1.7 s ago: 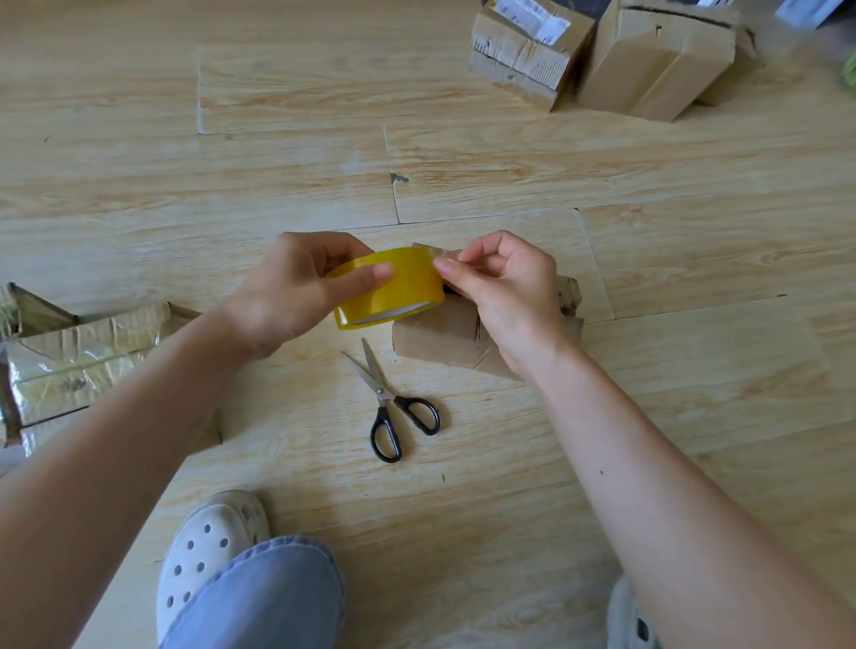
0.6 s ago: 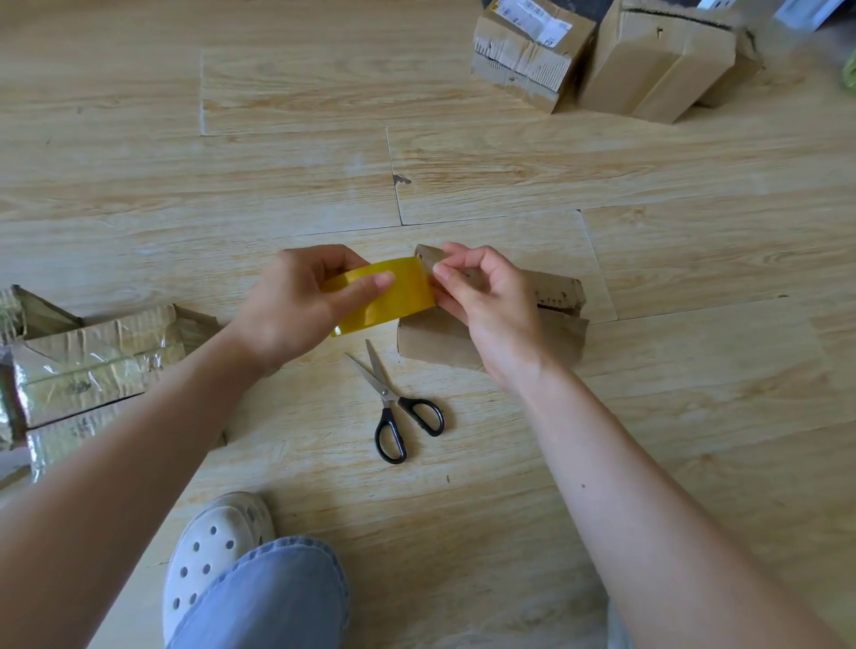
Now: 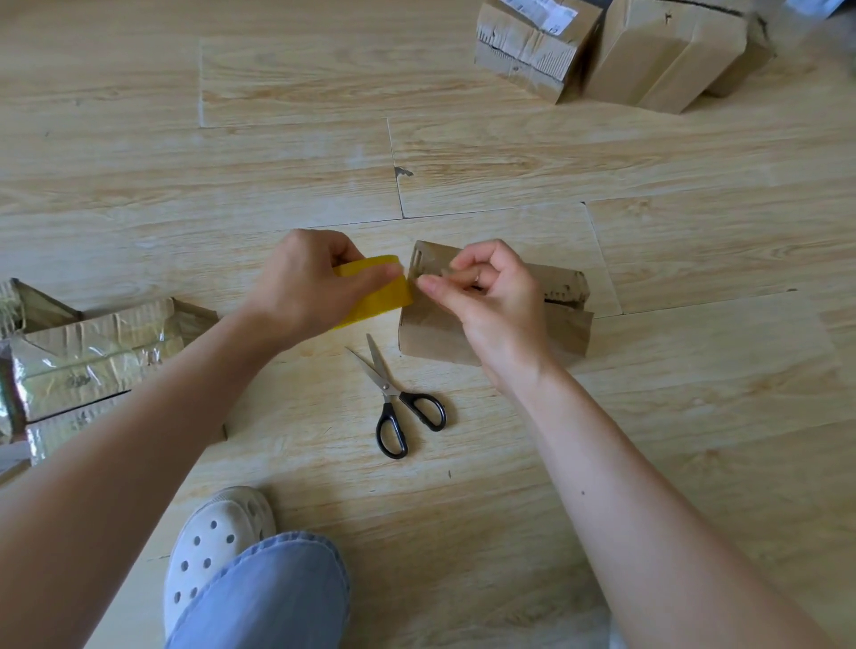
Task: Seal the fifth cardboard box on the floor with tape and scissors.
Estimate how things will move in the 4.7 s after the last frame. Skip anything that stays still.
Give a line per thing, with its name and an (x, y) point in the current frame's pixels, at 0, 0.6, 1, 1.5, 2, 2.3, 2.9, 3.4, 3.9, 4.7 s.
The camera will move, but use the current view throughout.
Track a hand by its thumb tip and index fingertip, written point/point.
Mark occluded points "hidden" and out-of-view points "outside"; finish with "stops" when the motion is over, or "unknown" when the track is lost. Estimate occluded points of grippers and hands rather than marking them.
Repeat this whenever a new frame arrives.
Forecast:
yellow tape roll: (372, 289) (396, 298) (370, 283) (398, 277) (368, 284) (362, 277) (347, 260) (354, 267) (354, 287) (355, 318)
left hand: (400, 260)/(368, 279) (425, 264)/(376, 289) (422, 249)/(357, 265) (441, 252)/(359, 257) (410, 266)/(346, 276) (417, 272)/(348, 273) (406, 241)/(360, 258) (410, 247)/(382, 249) (406, 265)/(392, 252) (402, 286)/(391, 286)
right hand: (419, 281)/(446, 258) (456, 279)/(474, 289) (475, 265)/(490, 274) (509, 273)/(526, 277) (560, 289)/(572, 293) (587, 294)/(597, 295) (611, 302)/(625, 303) (605, 314)/(614, 315) (589, 316)/(587, 314) (582, 326)/(556, 329)

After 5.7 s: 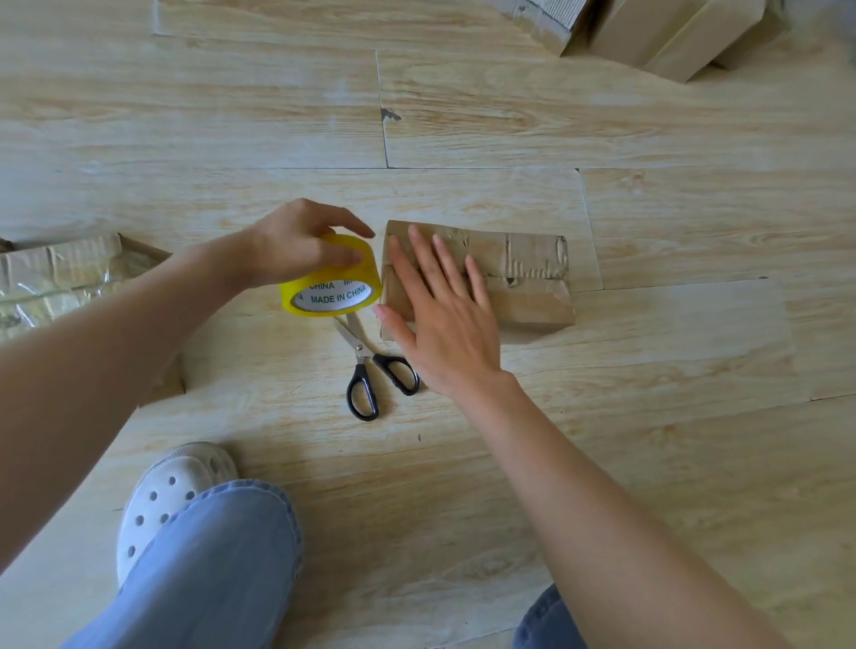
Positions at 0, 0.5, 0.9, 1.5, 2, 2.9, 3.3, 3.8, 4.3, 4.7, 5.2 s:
yellow tape roll: (330, 277) (304, 272) (304, 284) (300, 282) (304, 285) (285, 282) (282, 280) (291, 297) (304, 297) (309, 294) (328, 296)
black-handled scissors: (365, 356) (365, 356) (362, 356) (371, 378) (383, 362) (389, 348) (366, 379) (353, 367) stops
left hand: (360, 253)/(377, 241) (351, 268)/(352, 249) (335, 277)/(360, 258) (332, 274)/(356, 255) (346, 262)/(355, 258) (379, 245)/(328, 263) (305, 253)/(326, 246) (327, 284)/(344, 263) (339, 296)/(349, 226) (353, 281)/(321, 295) (364, 280)/(311, 298)
right hand: (382, 302)/(398, 240) (382, 296)/(394, 233) (364, 388)/(383, 369) (361, 406)/(388, 407) (352, 369)/(372, 393) (350, 357)/(405, 383) (365, 401)/(397, 377) (351, 311)/(377, 301) (357, 265)/(367, 256) (421, 236)/(419, 236) (535, 228)/(536, 237)

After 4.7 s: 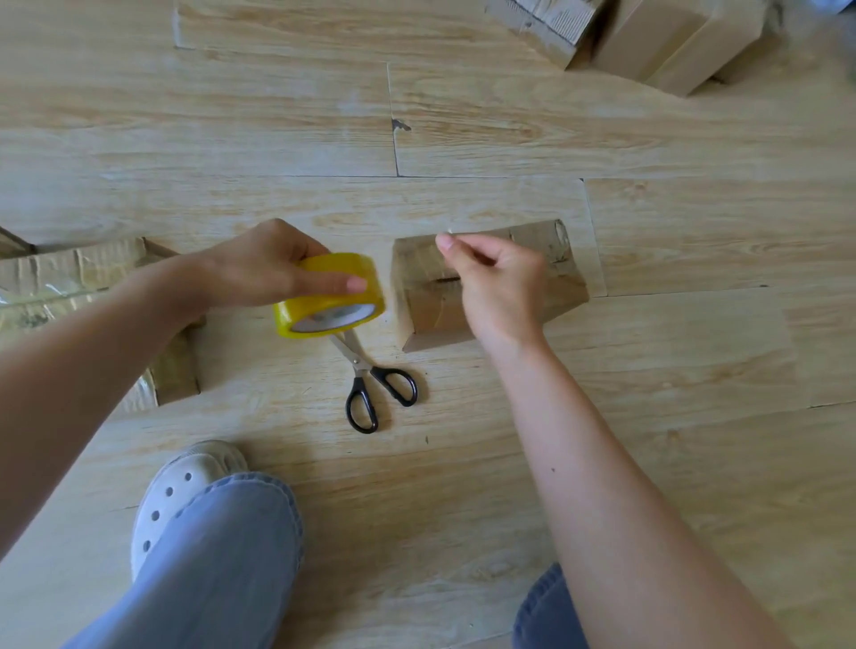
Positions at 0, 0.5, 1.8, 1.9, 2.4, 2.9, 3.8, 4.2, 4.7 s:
yellow tape roll: (329, 296) (347, 299) (349, 304) (350, 304) (347, 296) (345, 298) (295, 313) (294, 310) (298, 316)
black-handled scissors: (362, 369) (362, 369) (362, 369) (362, 369) (362, 369) (362, 369) (362, 369) (381, 396) (379, 364)
left hand: (374, 284)/(339, 298) (383, 283)/(329, 300) (402, 281)/(343, 300) (402, 283)/(341, 300) (399, 275)/(335, 289) (387, 280)/(338, 289) (344, 299)/(336, 292) (354, 286)/(335, 288) (358, 295)/(338, 294)
right hand: (436, 241)/(434, 241) (545, 235)/(547, 244) (559, 257)/(571, 275) (562, 260)/(570, 276) (536, 251)/(567, 229) (380, 302)/(406, 241) (359, 400)/(386, 377) (382, 428)/(404, 415) (347, 373)/(383, 397)

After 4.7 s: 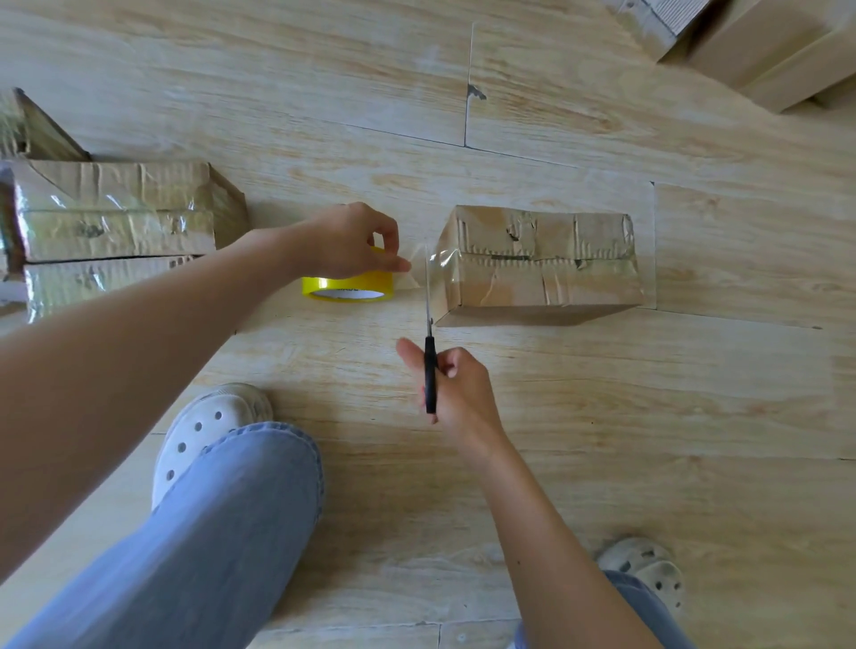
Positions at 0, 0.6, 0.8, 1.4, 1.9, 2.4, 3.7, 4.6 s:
yellow tape roll: (348, 274) (344, 249) (351, 248) (375, 245) (382, 231) (398, 219) (393, 239) (391, 246)
black-handled scissors: (429, 339) (440, 337) (414, 364) (397, 355) stops
left hand: (412, 263)/(392, 259) (433, 201)/(376, 226) (466, 218)/(395, 217) (396, 226)/(414, 216) (402, 230)/(430, 220) (436, 221)/(399, 232) (442, 225)/(388, 232) (446, 238)/(429, 217)
right hand: (399, 341)/(421, 372) (404, 346)/(450, 375) (385, 376)/(438, 375) (413, 339)/(419, 337) (438, 217)/(438, 224) (531, 202)/(523, 213) (565, 219)/(566, 233) (413, 386)/(428, 368)

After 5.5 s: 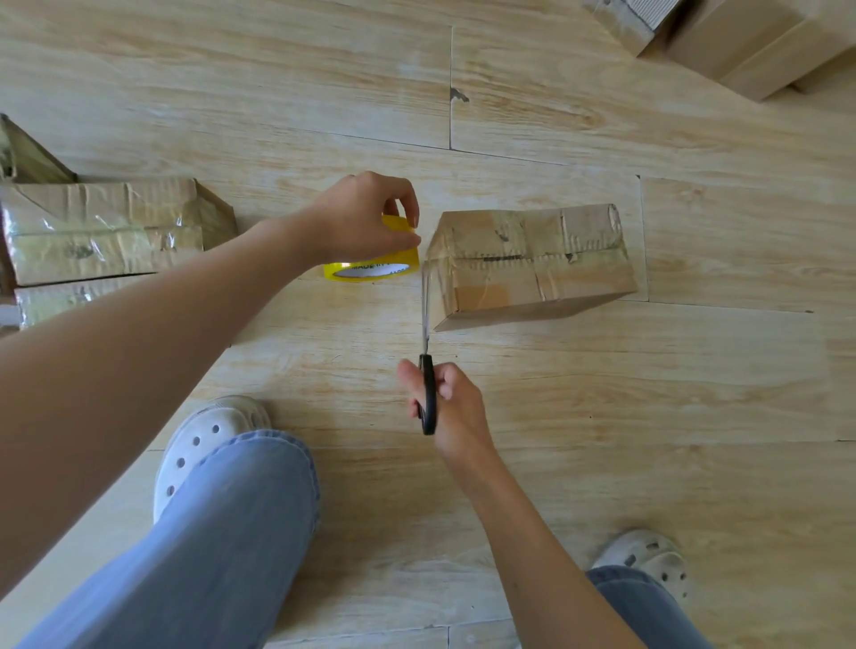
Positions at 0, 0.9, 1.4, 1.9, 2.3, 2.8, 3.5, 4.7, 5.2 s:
yellow tape roll: (372, 252) (367, 255) (361, 291) (392, 332) stops
black-handled scissors: (427, 352) (438, 305) (431, 303) (433, 308) (436, 310) (451, 338) (475, 369) (490, 365) (490, 365)
small cardboard box with a torn seam: (530, 265) (530, 265) (523, 249) (526, 251) (520, 248) (546, 263) (548, 250) stops
left hand: (416, 233)/(416, 221) (382, 242)/(374, 236) (391, 304)/(405, 231) (391, 197)/(401, 214) (462, 235)/(460, 222) (482, 224)/(490, 209) (485, 169)/(448, 170) (528, 237)/(518, 177) (515, 235)/(513, 175)
right hand: (397, 364)/(407, 383) (403, 313)/(439, 352) (396, 307)/(430, 358) (401, 313)/(438, 356) (402, 314)/(437, 361) (427, 355)/(468, 359) (478, 391)/(501, 373) (522, 232)/(541, 183) (523, 233)/(536, 183)

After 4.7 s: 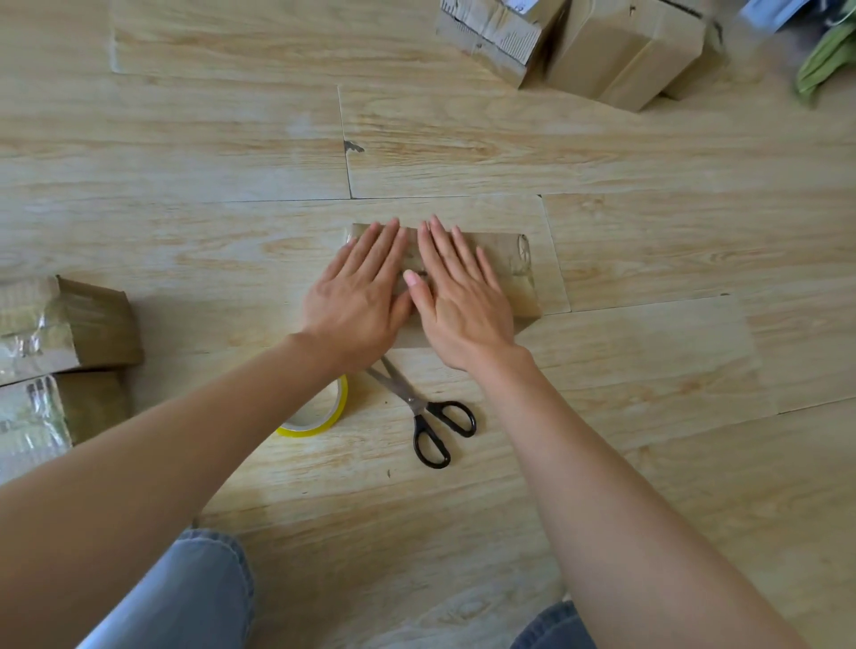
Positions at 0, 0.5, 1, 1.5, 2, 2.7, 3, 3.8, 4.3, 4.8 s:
yellow tape roll: (308, 397) (308, 397) (308, 397) (308, 397) (308, 397) (308, 397) (306, 390) (290, 330) (281, 334) (281, 334)
left hand: (415, 278)/(398, 221) (406, 276)/(395, 219) (417, 276)/(351, 210) (403, 245)/(332, 195) (436, 293)/(385, 216) (316, 305)/(316, 297) (325, 434)/(328, 408) (286, 392)/(285, 372) (306, 385)/(275, 287) (306, 385)/(285, 289)
right hand: (412, 273)/(425, 222) (414, 273)/(419, 223) (466, 260)/(521, 219) (511, 246)/(542, 226) (448, 286)/(469, 234) (432, 347)/(440, 316) (360, 418)/(360, 362) (282, 311)/(285, 313) (265, 334)/(268, 344) (270, 344)/(282, 331)

